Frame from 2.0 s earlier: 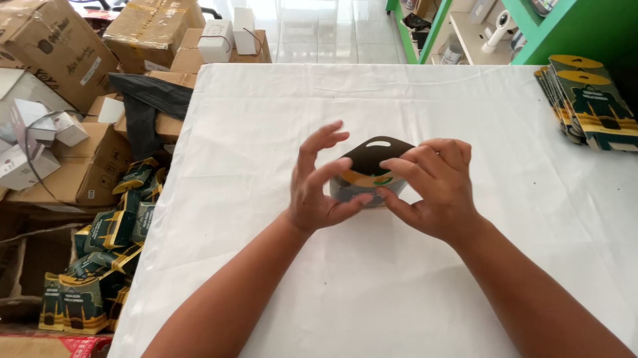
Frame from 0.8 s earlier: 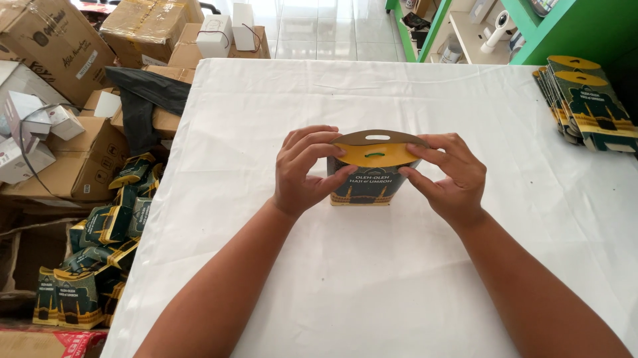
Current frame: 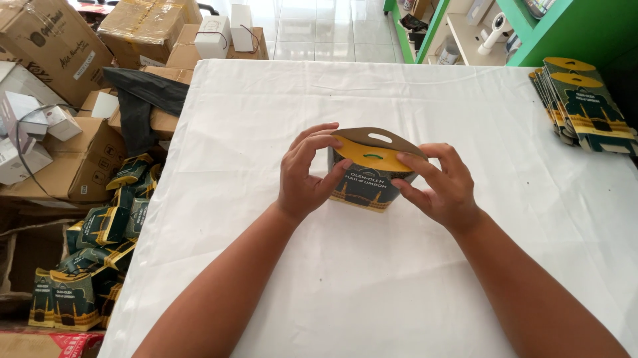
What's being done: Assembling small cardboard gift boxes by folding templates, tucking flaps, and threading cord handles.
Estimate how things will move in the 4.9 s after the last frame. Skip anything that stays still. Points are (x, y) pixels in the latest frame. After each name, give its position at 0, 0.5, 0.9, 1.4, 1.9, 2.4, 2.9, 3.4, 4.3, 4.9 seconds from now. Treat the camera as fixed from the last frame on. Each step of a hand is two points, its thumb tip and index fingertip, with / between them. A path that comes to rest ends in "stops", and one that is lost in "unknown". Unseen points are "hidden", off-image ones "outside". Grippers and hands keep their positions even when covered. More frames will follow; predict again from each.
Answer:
green and gold cardboard gift box: (371, 173) (374, 165) (374, 157) (377, 170) (376, 173) (374, 173) (362, 170) (366, 190) (369, 188) (373, 177)
left hand: (348, 158)/(339, 146) (375, 224)/(377, 132) (359, 159)/(354, 130) (359, 160)/(361, 152) (351, 161)/(362, 154) (333, 152)/(359, 138) (366, 174)/(360, 149) (358, 154)/(346, 152) (355, 138)/(345, 142) (352, 137)/(324, 125)
right hand: (399, 177)/(402, 154) (373, 221)/(399, 157) (401, 164)/(446, 119) (406, 162)/(396, 151) (417, 162)/(390, 150) (417, 159)/(389, 145) (394, 160)/(387, 153) (376, 150)/(383, 152) (389, 121)/(411, 84) (392, 221)/(423, 160)

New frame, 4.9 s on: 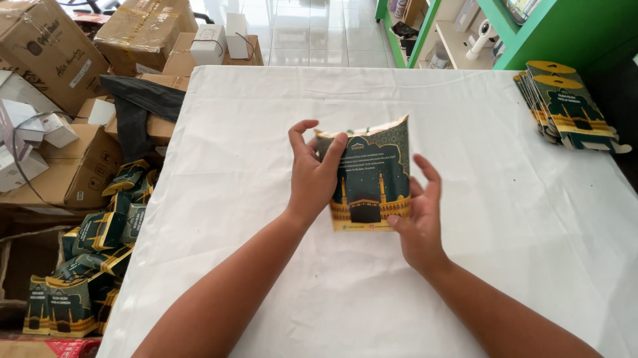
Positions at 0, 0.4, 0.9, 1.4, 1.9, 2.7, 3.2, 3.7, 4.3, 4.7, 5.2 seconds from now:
green and gold cardboard gift box: (367, 177) (381, 165) (354, 154) (356, 137) (121, 135) hidden hidden hidden hidden hidden hidden
green and gold cardboard gift box: (572, 107) (572, 107) (572, 107) (572, 107) (572, 107) (572, 107) (572, 107) (579, 115) (566, 84) (424, 78) (358, 132)
left hand: (346, 139)/(320, 128) (368, 180)/(380, 155) (349, 160)/(338, 143) (343, 158)/(320, 137) (78, 157)/(83, 157) (178, 133)/(172, 123) (357, 179)/(353, 168) (371, 182)/(368, 174) (366, 172)/(361, 164) (337, 137)/(330, 117) (333, 145)/(334, 127)
right hand: (387, 218)/(415, 160) (362, 238)/(387, 181) (392, 220)/(397, 169) (374, 135)/(372, 145) (397, 132)/(365, 146) (383, 135)/(356, 150) (435, 120)/(425, 125) (560, 120)/(591, 110) (581, 100)/(577, 109) (441, 97)/(436, 88) (374, 148)/(366, 141)

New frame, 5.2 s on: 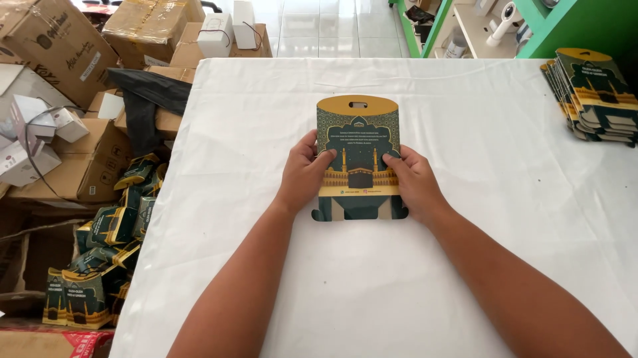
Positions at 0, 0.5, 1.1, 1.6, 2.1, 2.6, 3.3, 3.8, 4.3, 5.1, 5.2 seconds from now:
green and gold cardboard gift box: (359, 157) (360, 158) (361, 170) (347, 138) (364, 148) (364, 151) (357, 161) (359, 161) (357, 163) (363, 170) (362, 172)
left hand: (338, 150)/(339, 130) (338, 151)/(337, 128) (331, 153)/(346, 148) (329, 140)/(326, 131) (343, 153)/(335, 148) (352, 159)/(332, 130) (372, 189)/(315, 114) (366, 182)/(315, 117) (375, 189)/(323, 121) (349, 164)/(354, 157) (346, 161)/(354, 155)
right hand: (381, 154)/(373, 146) (381, 153)/(372, 146) (381, 152)/(407, 112) (386, 154)/(381, 160) (389, 158)/(380, 148) (385, 164)/(381, 135) (370, 184)/(371, 133) (383, 180)/(438, 122) (373, 180)/(370, 152) (382, 164)/(383, 149) (381, 163)/(383, 150)

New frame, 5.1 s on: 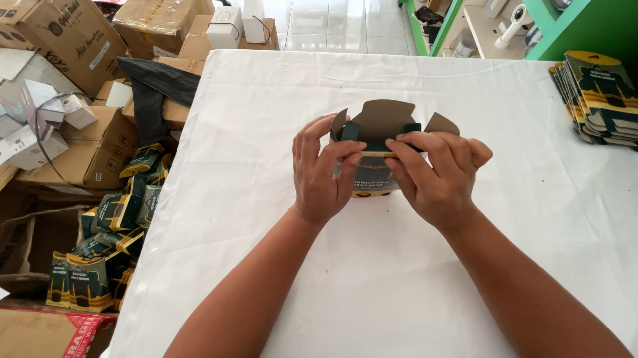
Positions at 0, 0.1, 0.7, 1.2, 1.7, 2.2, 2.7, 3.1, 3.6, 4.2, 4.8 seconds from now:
green and gold cardboard gift box: (375, 154) (374, 155) (381, 165) (389, 156) (389, 157) (386, 155) (386, 154) (384, 153) (375, 148) (380, 154) (384, 164)
left hand: (357, 154)/(362, 148) (354, 152)/(362, 146) (364, 169)/(365, 125) (396, 193)/(386, 173) (393, 186)/(382, 170) (386, 182)/(383, 170) (386, 179)/(387, 170) (387, 179)/(391, 174) (376, 175)/(386, 154) (375, 184)/(364, 149) (379, 193)/(366, 177)
right hand: (390, 156)/(391, 141) (389, 154)/(391, 141) (411, 173)/(422, 147) (399, 179)/(412, 160) (395, 170)/(406, 160) (403, 178)/(393, 161) (405, 172)/(402, 165) (400, 174)/(402, 167) (381, 184)/(392, 156) (389, 173)/(382, 166) (389, 186)/(401, 174)

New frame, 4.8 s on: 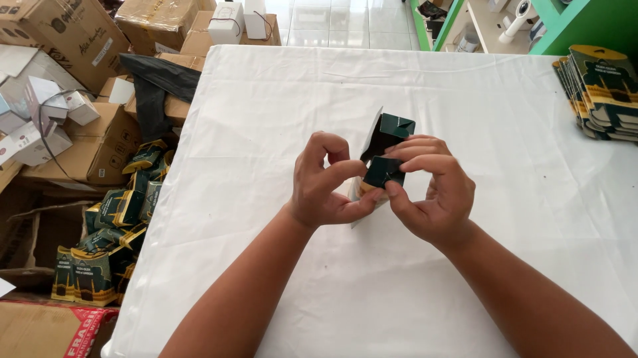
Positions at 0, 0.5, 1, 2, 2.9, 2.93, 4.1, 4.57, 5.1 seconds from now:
green and gold cardboard gift box: (382, 159) (376, 154) (377, 151) (397, 153) (396, 150) (395, 148) (393, 155) (389, 162) (374, 143)
left hand: (376, 189)/(364, 173) (375, 181)/(369, 171) (374, 182)/(373, 176) (380, 165)/(376, 154) (385, 166)/(383, 145) (383, 165)/(380, 144) (394, 177)/(396, 165) (396, 169)/(393, 170) (373, 153)/(361, 109)
right hand: (387, 182)/(399, 169) (389, 183)/(380, 169) (389, 183)/(387, 177) (396, 152)/(403, 155) (390, 159)/(386, 138) (399, 155)/(391, 133) (409, 143)/(415, 147) (398, 156)/(395, 148) (407, 146)/(412, 127)

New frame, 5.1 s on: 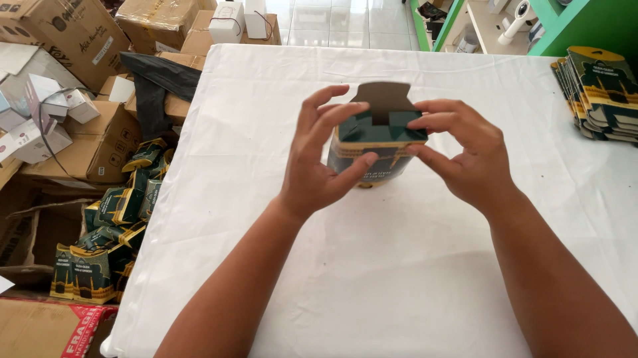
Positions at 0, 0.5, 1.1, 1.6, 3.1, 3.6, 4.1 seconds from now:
green and gold cardboard gift box: (375, 141) (374, 147) (374, 162) (388, 185) (377, 145) (377, 147) (375, 111)
left hand: (373, 151)/(362, 107) (351, 131)/(356, 110) (390, 209)/(368, 151) (393, 228)/(383, 172) (391, 171)/(365, 145) (375, 156)/(352, 118) (317, 112)/(309, 97)
right hand: (408, 145)/(412, 126) (401, 155)/(401, 128) (395, 175)/(396, 107) (410, 148)/(406, 146) (373, 175)/(412, 108) (397, 162)/(406, 112) (431, 143)/(447, 154)

